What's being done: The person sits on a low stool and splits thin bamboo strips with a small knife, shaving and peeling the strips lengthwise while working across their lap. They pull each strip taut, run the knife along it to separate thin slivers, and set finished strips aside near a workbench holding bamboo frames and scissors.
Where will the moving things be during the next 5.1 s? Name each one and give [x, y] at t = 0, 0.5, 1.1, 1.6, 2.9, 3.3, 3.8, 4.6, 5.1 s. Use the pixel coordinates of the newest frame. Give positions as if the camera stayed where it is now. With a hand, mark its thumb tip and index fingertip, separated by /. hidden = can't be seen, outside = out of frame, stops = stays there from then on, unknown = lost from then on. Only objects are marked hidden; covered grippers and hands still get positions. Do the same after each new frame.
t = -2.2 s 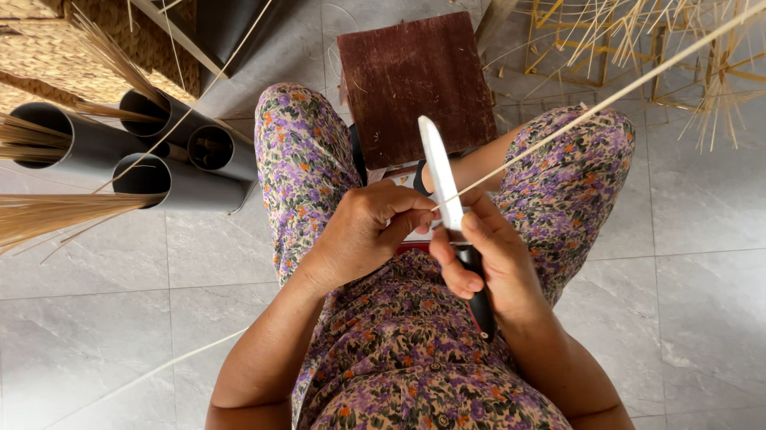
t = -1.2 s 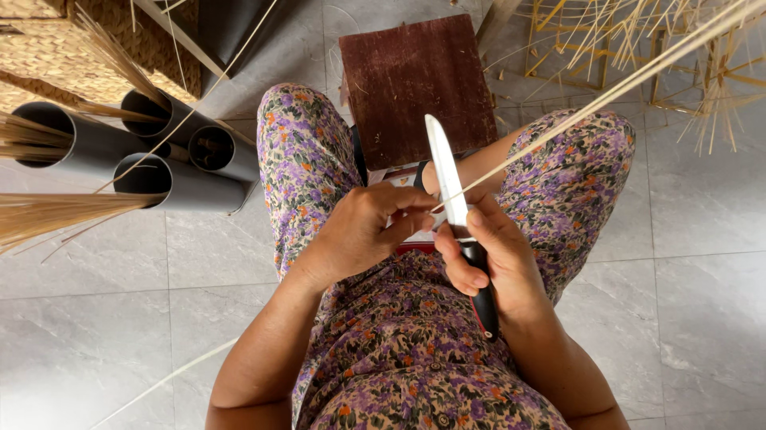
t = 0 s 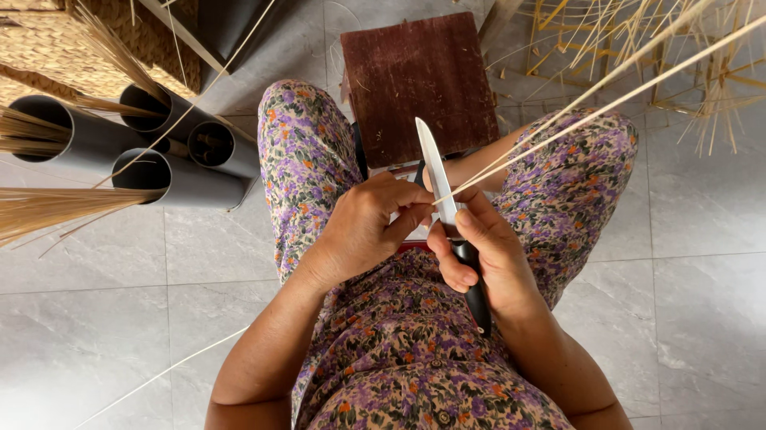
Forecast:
black-handled knife: [452, 227] [460, 227] [451, 228] [455, 225] [467, 223] [473, 222] [471, 224] [455, 229] [454, 231]
thin bamboo sliver: [592, 91] [610, 130] [615, 120] [613, 119] [612, 168] [614, 155] [614, 159] [608, 161] [606, 168]
right hand: [471, 210]/[444, 189] [474, 214]/[447, 195] [468, 215]/[443, 197] [472, 212]/[444, 194] [479, 211]/[451, 197] [491, 210]/[461, 203] [486, 212]/[454, 217] [472, 215]/[445, 209] [471, 219]/[443, 211]

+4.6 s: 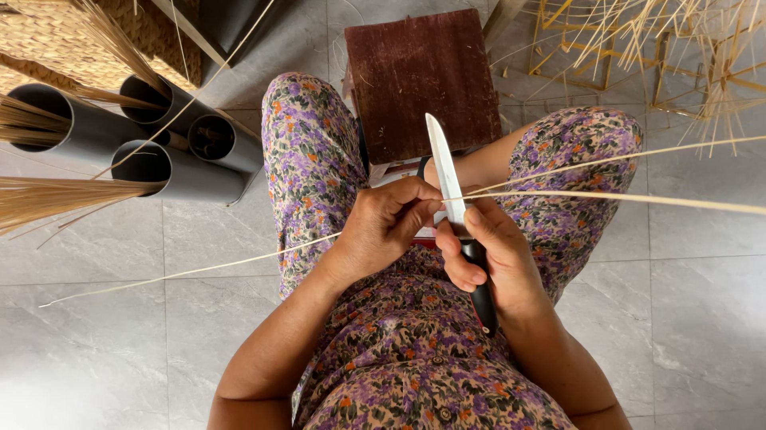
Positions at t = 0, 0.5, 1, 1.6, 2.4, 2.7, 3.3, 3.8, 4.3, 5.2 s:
black-handled knife: [460, 225] [459, 226] [468, 222] [462, 222] [463, 221] [455, 226] [472, 216] [496, 217] [604, 219] [460, 234]
long thin bamboo strip: [448, 199] [447, 201] [446, 201] [445, 199] [452, 193] [461, 190] [444, 190] [445, 184] [435, 179] [408, 213]
thin bamboo sliver: [616, 158] [614, 164] [617, 130] [618, 150] [616, 153] [603, 125] [291, 108] [259, 120] [131, 129] [280, 78]
left hand: [435, 207]/[439, 200] [435, 208]/[440, 204] [431, 207]/[431, 207] [432, 206]/[433, 203] [452, 185]/[446, 171] [459, 185]/[454, 172] [399, 160]/[402, 160] [323, 139]/[327, 145] [216, 135]/[220, 140] [391, 144]/[388, 143]
right hand: [477, 210]/[450, 205] [476, 214]/[448, 206] [483, 208]/[454, 201] [480, 206]/[454, 197] [476, 201]/[454, 206] [464, 200]/[439, 195] [490, 195]/[468, 190] [518, 199]/[498, 196] [632, 204]/[603, 200] [465, 243]/[463, 191]

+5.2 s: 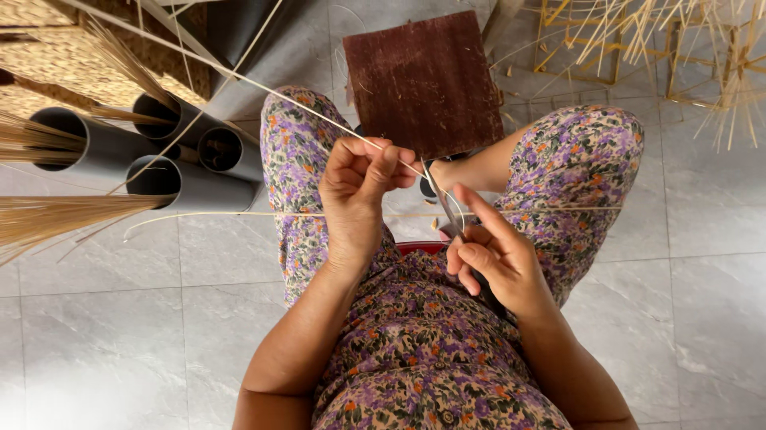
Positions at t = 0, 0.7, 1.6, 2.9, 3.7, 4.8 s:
black-handled knife: [461, 239] [465, 229] [484, 205] [530, 133] [511, 138] [508, 201]
thin bamboo sliver: [269, 91] [265, 98] [255, 137] outside stops
left hand: [387, 151]/[384, 149] [388, 147]/[389, 148] [414, 169]/[418, 169] outside/[314, 1] [396, 140]/[407, 132] [257, 290]/[276, 280]
right hand: [466, 247]/[463, 194] [469, 228]/[461, 179] [487, 197]/[487, 160] [536, 107]/[522, 89] [514, 112]/[500, 93] [488, 185]/[479, 166]

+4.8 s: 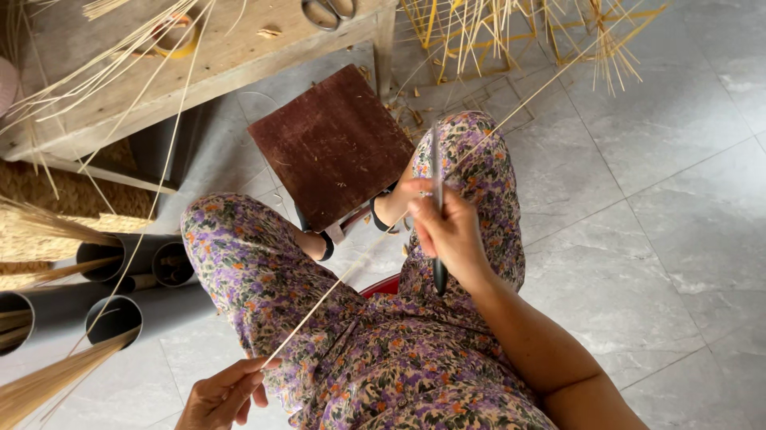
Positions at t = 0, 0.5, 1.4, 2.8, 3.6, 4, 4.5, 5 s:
black-handled knife: [438, 209] [501, 186] [598, 211] [432, 318] [431, 316] [430, 317] [429, 315] [432, 312]
long thin bamboo strip: [369, 254] [385, 256] [313, 260] [371, 295] [379, 301] [381, 298] [384, 302] [385, 304]
left hand: [258, 374]/[274, 357] [211, 405]/[222, 394] [265, 334]/[271, 317] [374, 302]/[372, 281] [382, 308]/[380, 289] [382, 307]/[379, 290] [388, 309]/[384, 293] [390, 309]/[388, 295]
right hand: [415, 203]/[404, 189] [479, 175]/[472, 158] [624, 194]/[581, 171] [441, 302]/[394, 277] [448, 303]/[403, 283] [446, 301]/[408, 286] [448, 301]/[419, 291] [451, 297]/[421, 287]

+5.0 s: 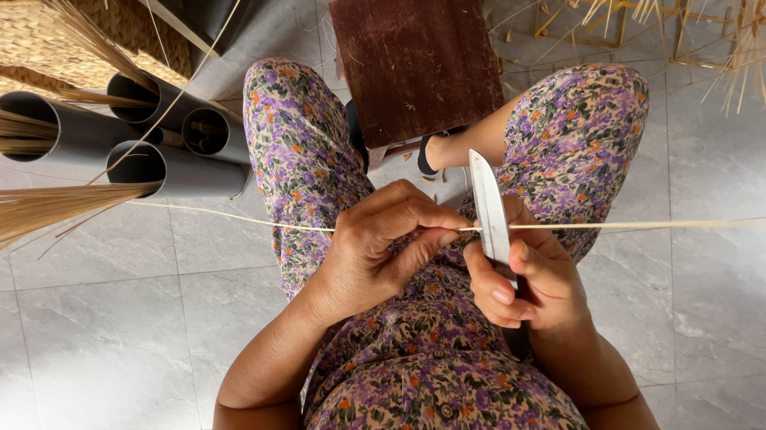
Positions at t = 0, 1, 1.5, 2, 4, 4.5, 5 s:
black-handled knife: [499, 256] [479, 233] [505, 221] [587, 191] hidden [604, 179] [446, 110]
long thin bamboo strip: [467, 228] [452, 197] [438, 182] [356, 170] [391, 191] [409, 219] [451, 207]
left hand: [453, 239]/[460, 223] [425, 216]/[421, 192] [388, 177]/[414, 154] [193, 193]/[186, 158] [62, 188]/[49, 160] [258, 153]/[258, 126] [337, 72]/[349, 54]
right hand: [527, 247]/[494, 227] [507, 209]/[470, 195] [528, 191]/[499, 195] [611, 161]/[587, 154] unknown

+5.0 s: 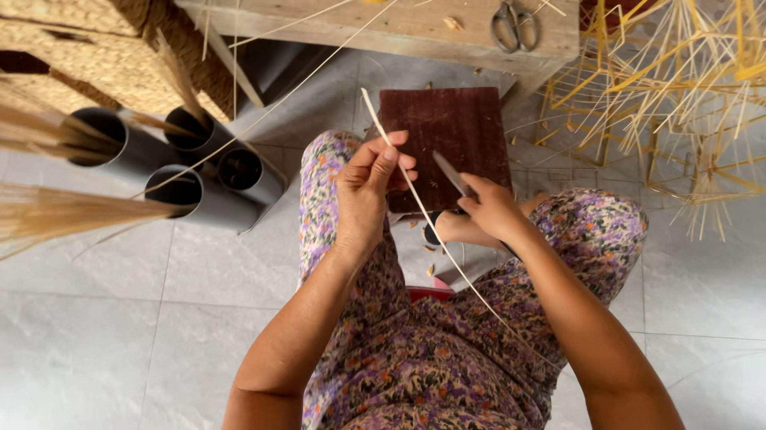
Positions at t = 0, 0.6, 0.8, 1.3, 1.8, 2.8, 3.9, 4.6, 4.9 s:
black-handled knife: [472, 198] [440, 168] [440, 160] [440, 160] [440, 160] [440, 160] [440, 160] [440, 160] [432, 157]
metal scissors: [510, 14] [510, 14] [510, 14] [507, 12] [532, 134] [488, 168] [514, 50] [512, 25] [515, 31]
long thin bamboo strip: [469, 284] [457, 260] [437, 243] [428, 227] [434, 248] [448, 275] [480, 246] [473, 235] [472, 243]
left hand: [390, 152]/[402, 140] [412, 154]/[426, 159] [417, 159]/[431, 170] [423, 159]/[432, 170] [438, 159]/[439, 166] [443, 168]/[446, 161] [430, 165]/[434, 162] [432, 157]/[437, 148] [429, 161]/[433, 150]
right hand: [444, 190]/[444, 154] [419, 146]/[416, 124] [457, 45]/[457, 19] [499, 13]/outside [519, 152]/[511, 108] [491, 205]/[487, 152] [498, 61]/[516, 19] [484, 56]/[491, 26] [419, 171]/[419, 150]

